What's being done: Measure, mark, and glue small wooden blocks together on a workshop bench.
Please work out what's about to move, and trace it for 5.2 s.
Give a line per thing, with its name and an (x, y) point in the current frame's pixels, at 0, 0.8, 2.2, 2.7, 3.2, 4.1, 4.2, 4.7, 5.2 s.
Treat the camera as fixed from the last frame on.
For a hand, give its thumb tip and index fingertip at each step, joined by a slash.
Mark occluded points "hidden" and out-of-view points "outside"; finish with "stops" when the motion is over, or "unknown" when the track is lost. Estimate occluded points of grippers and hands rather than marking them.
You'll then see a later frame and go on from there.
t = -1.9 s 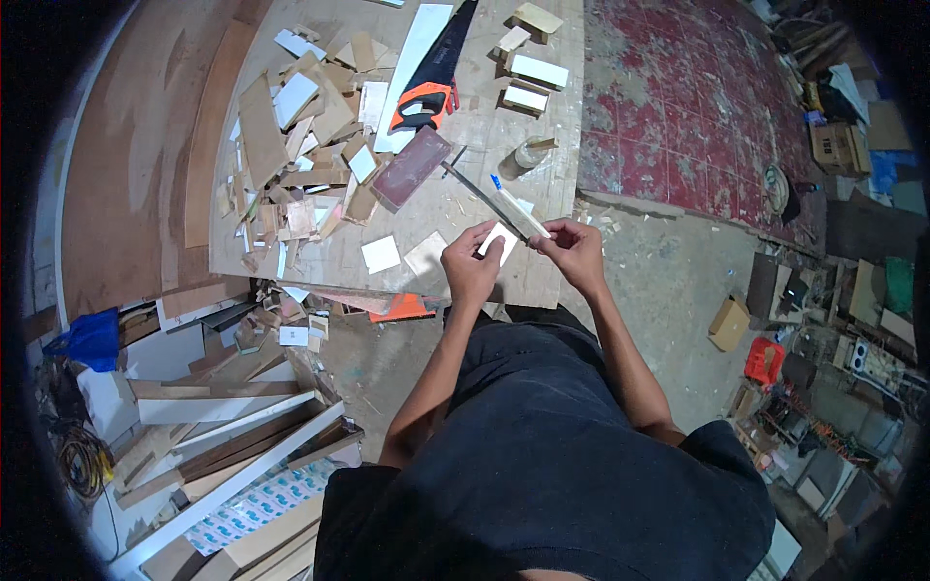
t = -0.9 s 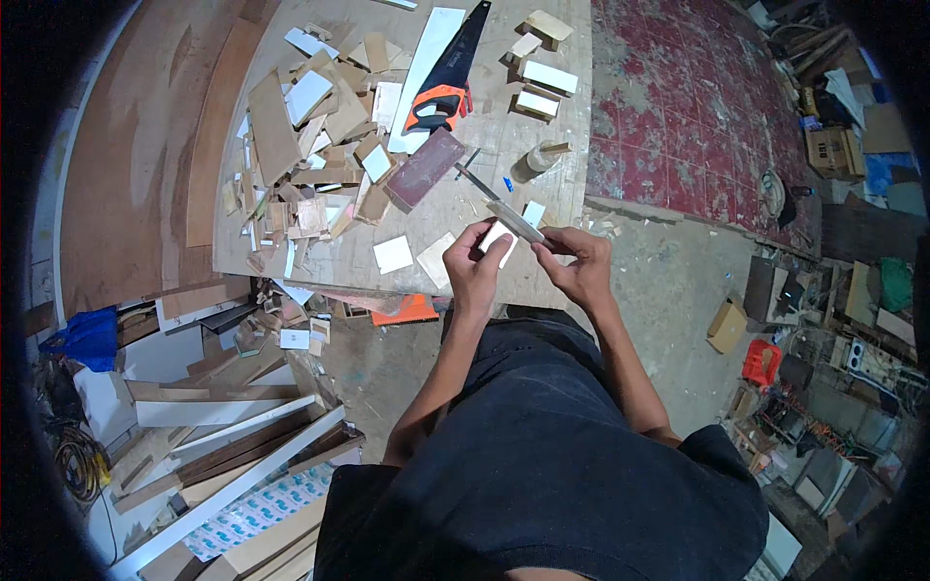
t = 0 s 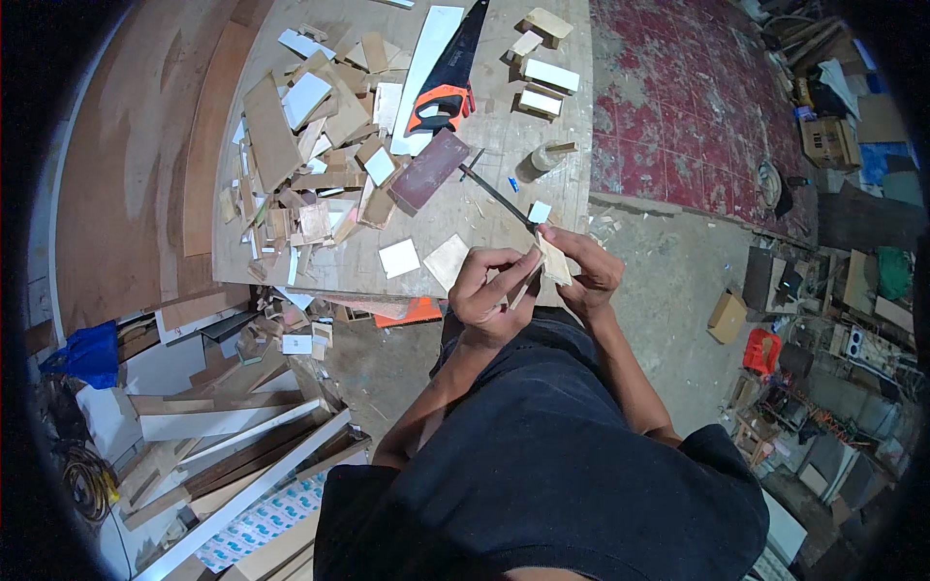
long pale wooden strip: (554, 260) (543, 252) (496, 269) (536, 238) (543, 247) (568, 250) (570, 249) (580, 261) (564, 237)
small white-faced wooden block: (522, 289) (450, 222) stops
flat wooden glue spreader stick: (561, 148) (561, 148) (576, 141) (618, 199) (680, 277) (688, 302) (691, 299) (694, 253) (672, 233)
left hand: (527, 275)/(535, 250) (446, 229)/(436, 217) (493, 268)/(490, 246) (535, 234)/(525, 215) (539, 239)/(531, 224) (566, 241)/(551, 244) (571, 243)/(557, 245) (576, 258)/(564, 262) (558, 243)/(544, 231)
right hand: (550, 253)/(550, 233) (542, 273)/(543, 270) (597, 136)/(601, 138) (664, 209)/(649, 199) (702, 280)/(725, 247) (697, 306)/(729, 275) (695, 302)/(727, 274) (696, 269)/(729, 241) (722, 225)/(702, 222)

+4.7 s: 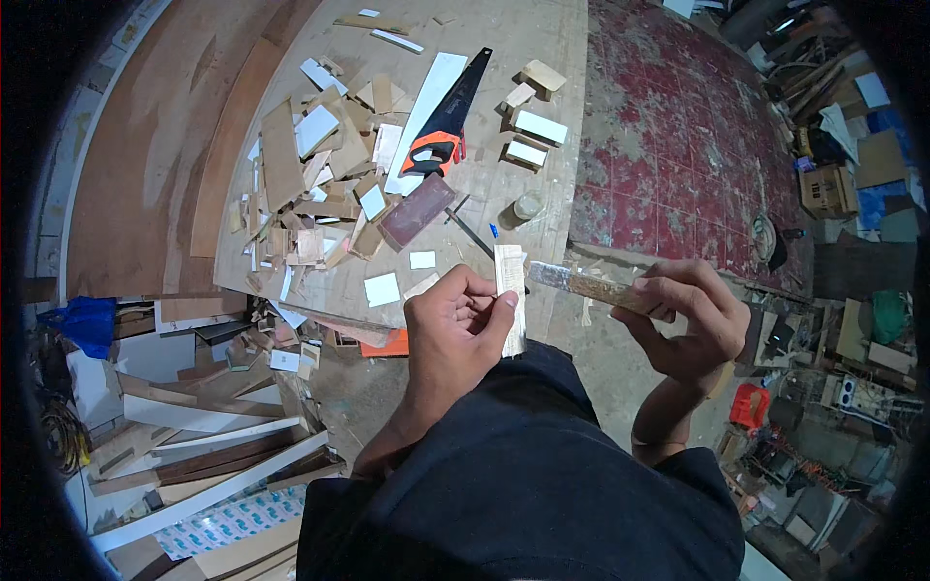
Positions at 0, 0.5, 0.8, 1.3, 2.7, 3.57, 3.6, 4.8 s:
long pale wooden strip: (511, 298) (498, 275) (513, 281) (510, 284) stops
flat wooden glue spreader stick: (596, 288) (606, 276) (582, 270) (578, 281) (590, 282) (575, 257) (577, 256) (600, 269)
left hand: (509, 295)/(497, 298) (490, 280)/(482, 270) (501, 286)/(494, 273) (495, 286)/(492, 275) (484, 273)/(487, 270) (486, 281)/(488, 275) (486, 281)/(488, 276) (489, 288)/(488, 277)
right hand: (619, 307)/(649, 279) (667, 268)/(648, 266) (646, 263)/(631, 261) (640, 276)/(633, 271) (627, 305)/(640, 287) (622, 280)/(631, 260) (622, 279)/(631, 259) (660, 255)/(633, 255)

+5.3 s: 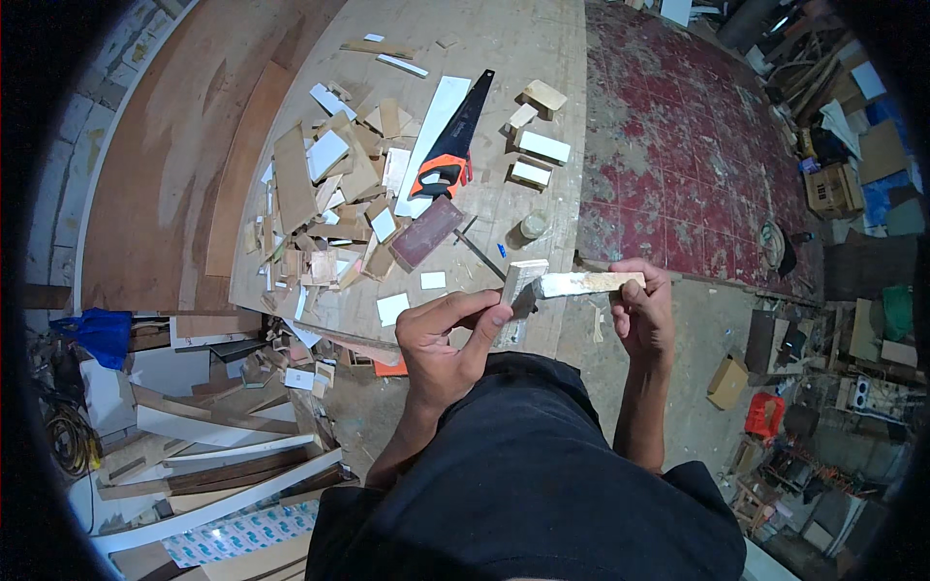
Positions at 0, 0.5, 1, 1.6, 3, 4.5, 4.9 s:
long pale wooden strip: (517, 302) (518, 293) (510, 285) (504, 280) (447, 296) (456, 288) (494, 287)
flat wooden glue spreader stick: (590, 283) (569, 271) (549, 264) (550, 275) (545, 223) (572, 215) (570, 268)
left hand: (504, 309)/(498, 298) (502, 300)/(498, 288) (499, 291)/(491, 292) (493, 288)/(487, 291) (437, 292)/(436, 291) (446, 286)/(444, 283) (481, 289)/(478, 275)
right hand: (637, 269)/(612, 274) (627, 267)/(596, 281) (596, 277)/(574, 291) (595, 281)/(575, 304) (546, 225)/(548, 217) (598, 218)/(593, 223) (615, 260)/(599, 255)

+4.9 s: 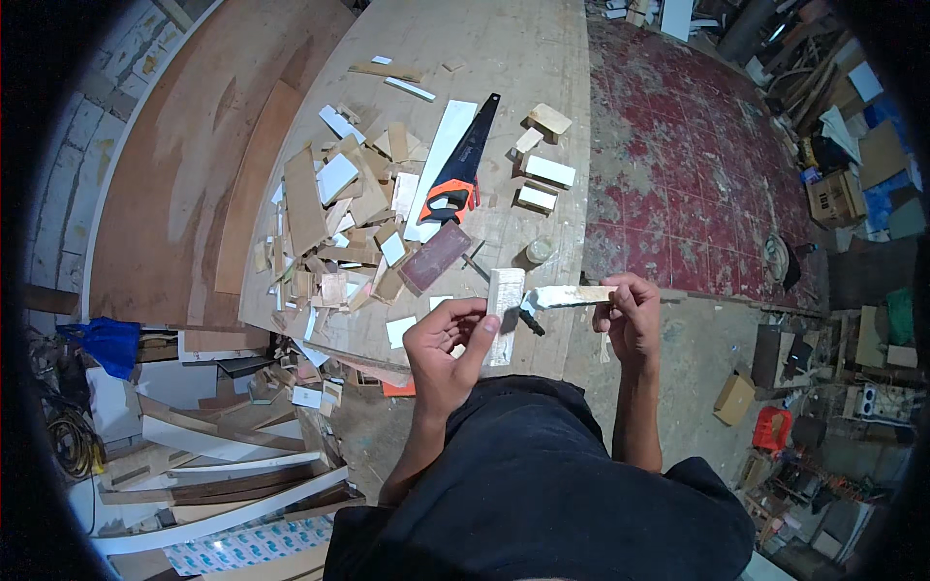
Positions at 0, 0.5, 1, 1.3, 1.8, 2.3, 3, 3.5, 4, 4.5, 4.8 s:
long pale wooden strip: (503, 317) (499, 334) (501, 336) (500, 336) (498, 333) (494, 324) (493, 319) (490, 312) (487, 310) (485, 310) (492, 312)
flat wooden glue spreader stick: (575, 296) (589, 295) (581, 296) (576, 295) (585, 288) (576, 312) (582, 303) (579, 305) (571, 305) (562, 334) (566, 289)
left hand: (490, 319)/(487, 305) (485, 332)/(484, 317) (490, 338)/(486, 321) (489, 337)/(486, 320) (483, 329)/(485, 317) (478, 321)/(480, 309) (476, 317)/(477, 303) (472, 313)/(469, 298) stops
right hand: (619, 288)/(603, 283) (635, 299)/(625, 282) (631, 298)/(631, 283) (623, 305)/(636, 287) (623, 313)/(641, 307) (606, 329)/(622, 318) (612, 312)/(624, 303) (609, 311)/(620, 303) (604, 317)/(613, 305) (603, 333)/(612, 321) (605, 302)/(615, 293)

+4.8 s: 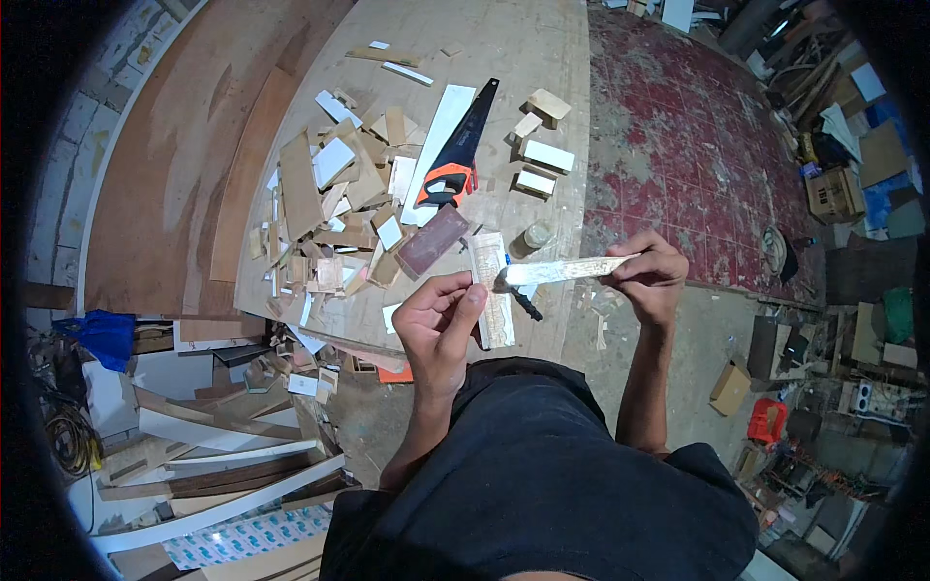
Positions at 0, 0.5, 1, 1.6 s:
long pale wooden strip: (493, 290) (495, 296) (493, 293) (505, 307)
flat wooden glue spreader stick: (568, 269) (574, 288) (575, 322) (582, 252)
left hand: (475, 288)/(473, 275) (479, 291)/(477, 279) (477, 291)/(476, 278) (489, 303)/(488, 291)
right hand: (607, 283)/(617, 273) (612, 291)/(620, 279) (616, 315)/(621, 308) (620, 263)/(627, 255)

